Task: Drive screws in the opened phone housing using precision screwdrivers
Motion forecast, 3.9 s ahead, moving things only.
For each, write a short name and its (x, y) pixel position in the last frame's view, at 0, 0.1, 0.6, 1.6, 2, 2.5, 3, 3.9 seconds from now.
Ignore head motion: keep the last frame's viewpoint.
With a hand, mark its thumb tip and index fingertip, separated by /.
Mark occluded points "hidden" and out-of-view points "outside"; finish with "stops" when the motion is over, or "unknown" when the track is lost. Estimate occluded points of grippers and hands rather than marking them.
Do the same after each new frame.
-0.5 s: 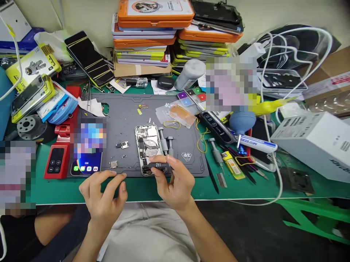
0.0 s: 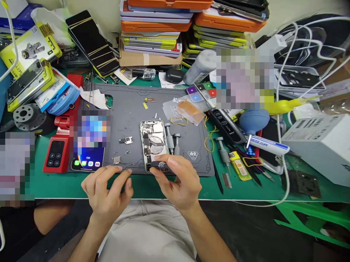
dark grey precision screwdriver: (160, 166) (160, 166) (157, 169) (210, 157) (190, 140) hidden hidden (182, 129)
silver-grey precision screwdriver: (177, 147) (177, 147) (177, 147) (177, 147) (177, 147) (177, 147) (177, 154) (146, 118)
left hand: (126, 174)/(129, 171) (127, 174)/(129, 171) (126, 174)/(129, 172) (123, 175)/(127, 173) (123, 172)/(126, 171) (123, 171)/(125, 170) (118, 177)/(122, 177) (119, 178)/(123, 179)
right hand: (155, 168)/(167, 156) (160, 170)/(169, 158) (165, 167)/(162, 162) (211, 149)/(247, 127) (187, 139)/(188, 135) (169, 138)/(179, 150) (167, 141)/(179, 152) (147, 117)/(141, 112)

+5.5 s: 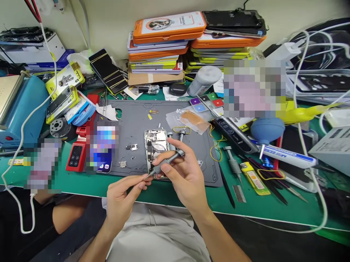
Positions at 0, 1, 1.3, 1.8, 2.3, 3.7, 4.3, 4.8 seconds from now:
silver-grey precision screwdriver: (166, 162) (162, 162) (197, 167) (159, 174) (156, 174) (155, 172) (204, 148) (192, 153)
black smartphone with pinkish screen: (249, 92) (249, 92) (249, 92) (249, 92) (249, 92) (249, 92) (249, 92) (245, 76)
left hand: (144, 180)/(149, 176) (148, 188)/(152, 175) (140, 184)/(147, 192) (145, 187)/(144, 201) (147, 188)/(144, 204) (144, 187)/(145, 202) unknown
right hand: (163, 162)/(166, 142) (163, 162)/(164, 142) (189, 167)/(221, 151) (163, 179)/(173, 171) (161, 179)/(166, 169) (168, 179)/(157, 171) (200, 133)/(201, 123) (239, 89)/(261, 78)

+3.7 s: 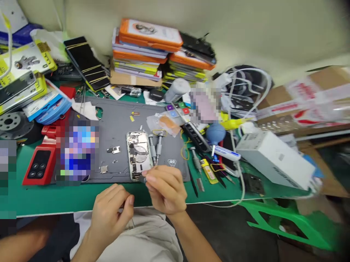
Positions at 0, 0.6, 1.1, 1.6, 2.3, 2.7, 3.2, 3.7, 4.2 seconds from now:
silver-grey precision screwdriver: (147, 178) (170, 150) (163, 150) stops
black smartphone with pinkish screen: (205, 106) (205, 106) (204, 93) (204, 92) (137, 173) (131, 182) stops
right hand: (154, 182)/(146, 176) (176, 137)/(176, 128) (200, 102)/(213, 96) (201, 98)/(208, 93) (137, 217)/(154, 162) (150, 201)/(146, 174) (153, 199)/(146, 181) (138, 212)/(141, 176) (151, 198)/(144, 178)

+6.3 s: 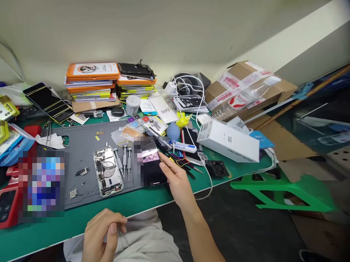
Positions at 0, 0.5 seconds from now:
right hand: (160, 160)/(155, 151) (166, 167)/(162, 152)

